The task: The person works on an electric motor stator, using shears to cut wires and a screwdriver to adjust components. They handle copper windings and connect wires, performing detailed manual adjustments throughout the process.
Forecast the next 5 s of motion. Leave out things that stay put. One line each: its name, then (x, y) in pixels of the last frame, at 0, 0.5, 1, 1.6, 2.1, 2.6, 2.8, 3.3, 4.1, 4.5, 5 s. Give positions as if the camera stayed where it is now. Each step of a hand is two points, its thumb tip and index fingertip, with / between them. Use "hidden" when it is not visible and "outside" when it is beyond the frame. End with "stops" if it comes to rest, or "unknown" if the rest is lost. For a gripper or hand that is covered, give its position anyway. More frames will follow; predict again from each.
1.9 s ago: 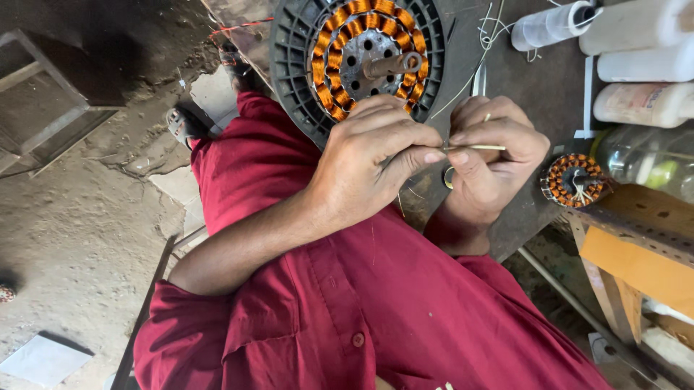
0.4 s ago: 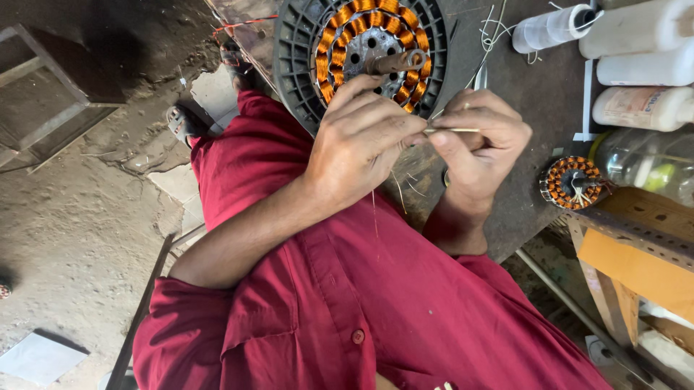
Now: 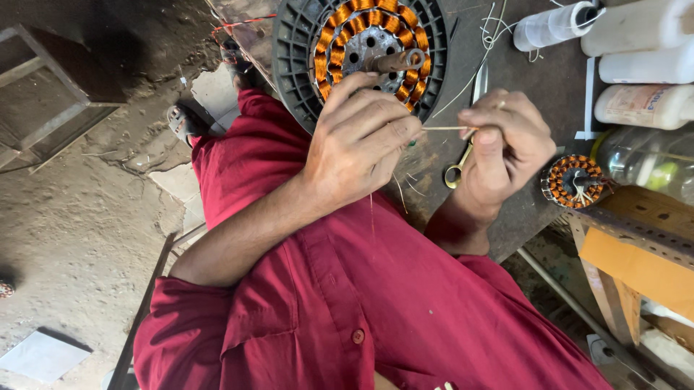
green-handled screwdriver: hidden (452, 93) (452, 93) (452, 93) (452, 93) (435, 115) (445, 110) (485, 117) (525, 99) (511, 72) (500, 101)
cream insulation sleeve: (447, 128) (393, 171) (394, 166) (403, 187) (406, 163) (413, 162) (413, 162) hidden hidden hidden hidden
left hand: (408, 127)/(416, 127) (388, 141)/(394, 130) (392, 121)/(390, 112) (359, 143)/(378, 108) (405, 202)/(401, 180) (284, 182)/(278, 182) (265, 135)/(262, 129) (330, 142)/(332, 104) (371, 135)/(387, 117) (366, 132)/(387, 113) (368, 127)/(382, 109)
right hand: (486, 130)/(466, 112) (391, 217)/(388, 185) (406, 211)/(395, 189) (478, 94)/(475, 82) (399, 193)/(418, 156) (412, 127)/(441, 105) (441, 122)/(451, 99) (474, 110)/(479, 109) (468, 118)/(483, 106) (458, 103)/(472, 93) (439, 121)/(444, 112)

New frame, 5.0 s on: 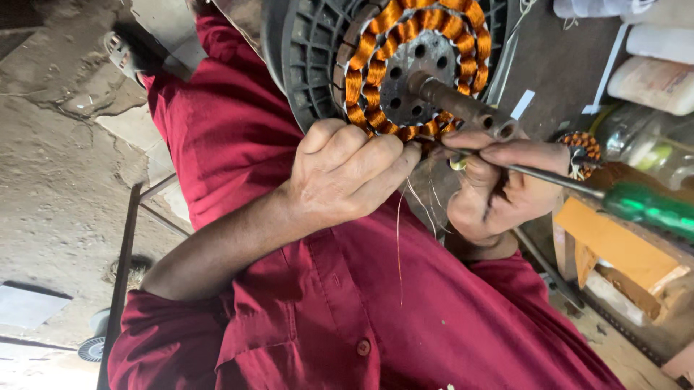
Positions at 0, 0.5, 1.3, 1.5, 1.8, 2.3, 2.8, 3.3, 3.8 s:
green-handled screwdriver: (586, 191) (549, 259) (647, 217) (620, 224) (589, 202) (606, 214) (460, 175) (412, 188) (578, 66)
large copper-wound stator: (416, 70) (421, 71) (432, 100) (431, 106) (441, 128) (430, 131) (441, 133) (433, 104) (438, 101)
left hand: (391, 160)/(415, 148) (390, 164)/(412, 148) (410, 170)/(416, 156) (410, 176)/(417, 158) (409, 198)/(419, 169) (412, 163)/(424, 149) (413, 159)/(410, 156) (419, 170)/(414, 163) (414, 176)/(432, 156)
right hand: (481, 162)/(492, 156) (445, 150)/(455, 156) (592, 199)/(610, 182) (548, 203)/(568, 180) (535, 192)/(556, 170) (578, 190)/(600, 187) (447, 176)/(440, 154) (420, 184)/(423, 157) (518, 104)/(518, 93)

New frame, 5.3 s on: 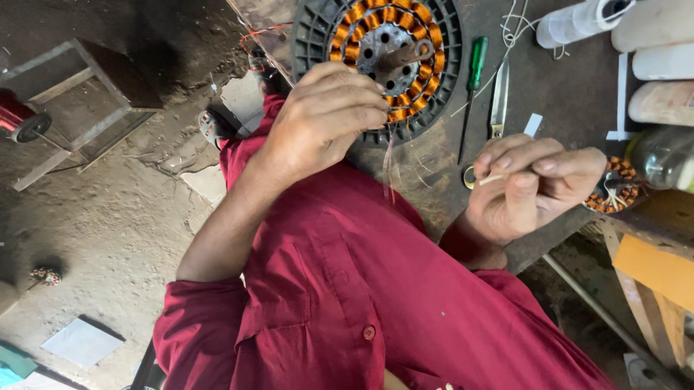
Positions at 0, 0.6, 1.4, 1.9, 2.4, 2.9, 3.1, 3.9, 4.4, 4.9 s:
large copper-wound stator: (387, 57) (379, 60) (379, 60) (379, 60) (379, 60) (378, 68) (379, 66) (385, 60) (388, 61) (389, 74)
cream insulation sleeve: (493, 179) (415, 114) (453, 117) (450, 121) (442, 125) (447, 111) (425, 115) (396, 109) hidden hidden
left hand: (374, 119)/(379, 121) (386, 116)/(383, 110) (403, 138)/(401, 130) (402, 138)/(399, 127) (408, 137)/(399, 116) (403, 129)/(394, 115) (406, 130)/(395, 113) (375, 128)/(385, 113) (385, 125)/(383, 113) (373, 151)/(377, 98)
right hand: (525, 177)/(548, 165) (422, 107)/(438, 101) (459, 115)/(492, 94) (455, 125)/(491, 100) (441, 128)/(485, 107) (442, 110)/(488, 85) (418, 116)/(460, 85) (410, 124)/(425, 98) (416, 129)/(433, 104) (465, 101)/(486, 72)

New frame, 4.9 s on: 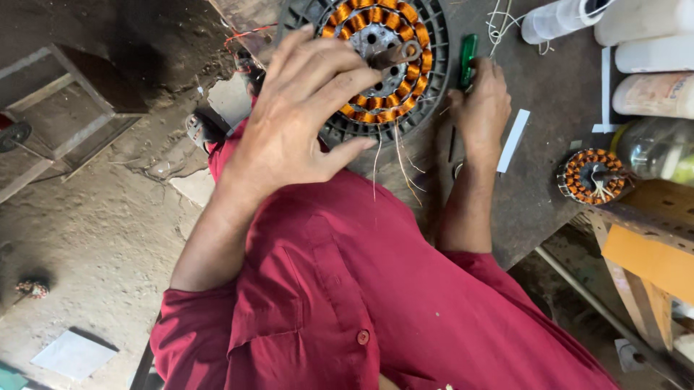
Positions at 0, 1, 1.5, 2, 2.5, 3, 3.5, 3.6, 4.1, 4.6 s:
green-handled screwdriver: (465, 76) (523, 142) (517, 131) (490, 132) (475, 207) (451, 133) (554, 81) (568, 49) (465, 70) (465, 70)
large copper-wound stator: (375, 60) (374, 59) (372, 59) (374, 54) (372, 56) (373, 44) (370, 50) (370, 48) (363, 46) (371, 46)
left hand: (362, 141)/(363, 84) (353, 128)/(347, 87) (351, 125)/(347, 84) (344, 127)/(348, 82) (347, 124)/(345, 79) (350, 125)/(348, 82) (355, 118)/(350, 76) (355, 117)/(350, 73) (352, 116)/(344, 67) (362, 114)/(363, 98)
right hand: (456, 91)/(476, 60) (498, 147)/(569, 122) (498, 135)/(581, 113) (469, 118)/(535, 93) (424, 125)/(430, 98) (409, 93)/(424, 81) (544, 65)/(569, 53) (529, 56)/(545, 52) (457, 81)/(474, 62) (398, 122)/(401, 119)

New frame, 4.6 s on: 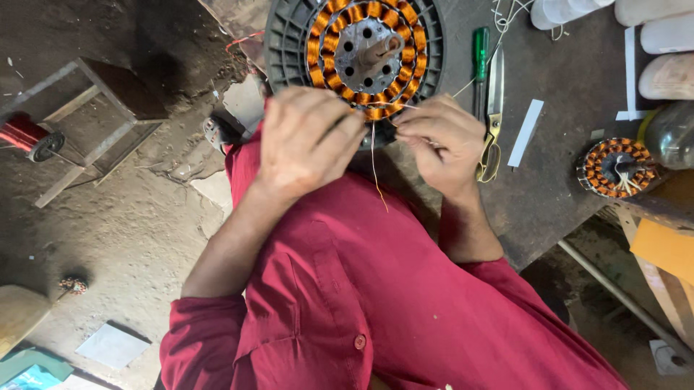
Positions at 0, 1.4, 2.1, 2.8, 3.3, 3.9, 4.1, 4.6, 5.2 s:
large copper-wound stator: (368, 56) (362, 30) (367, 37) (360, 46) (358, 52) (358, 55) (357, 61) (359, 66) (354, 66)
cream insulation sleeve: hidden hidden (469, 95) (447, 106) (446, 109) (433, 118) (434, 117) (411, 110) (388, 110)
left hand: (361, 126)/(361, 111) (402, 125)/(399, 120) (406, 133)/(402, 130) (408, 131)/(403, 128) (404, 130)/(401, 128) (408, 134)/(396, 125) (377, 119)/(386, 115) (368, 124)/(370, 117) (362, 124)/(363, 113)
right hand: (401, 130)/(403, 127) (560, 317)/(582, 342) (460, 109)/(472, 94) (440, 124)/(456, 108) (444, 123)/(466, 104) (419, 128)/(447, 109) (421, 124)/(453, 103) (407, 113)/(476, 75) (395, 111)/(440, 65)

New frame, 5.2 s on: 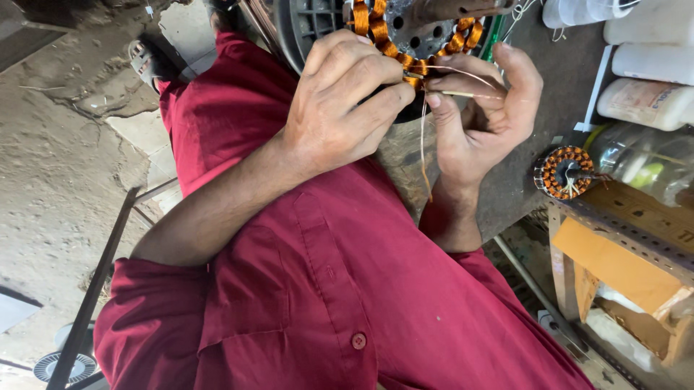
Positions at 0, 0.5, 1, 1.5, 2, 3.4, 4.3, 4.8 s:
large copper-wound stator: (419, 24) (420, 24) (432, 23) (450, 23) (464, 11) stops
cream insulation sleeve: (453, 93) (441, 95) (455, 94) (469, 92) (483, 91) stops
left hand: (396, 100)/(409, 88) (395, 98)/(407, 89) (453, 119)/(463, 92) (461, 97)/(478, 96) (436, 169)/(451, 96) (427, 134)/(430, 131) (429, 166)/(438, 155) (433, 170)/(438, 157)
right hand: (431, 90)/(505, 48) (423, 100)/(441, 88) (427, 96)/(436, 82) (414, 90)/(429, 85) (440, 105)/(462, 76) outside (493, 152)/(503, 136) (492, 152)/(501, 135)

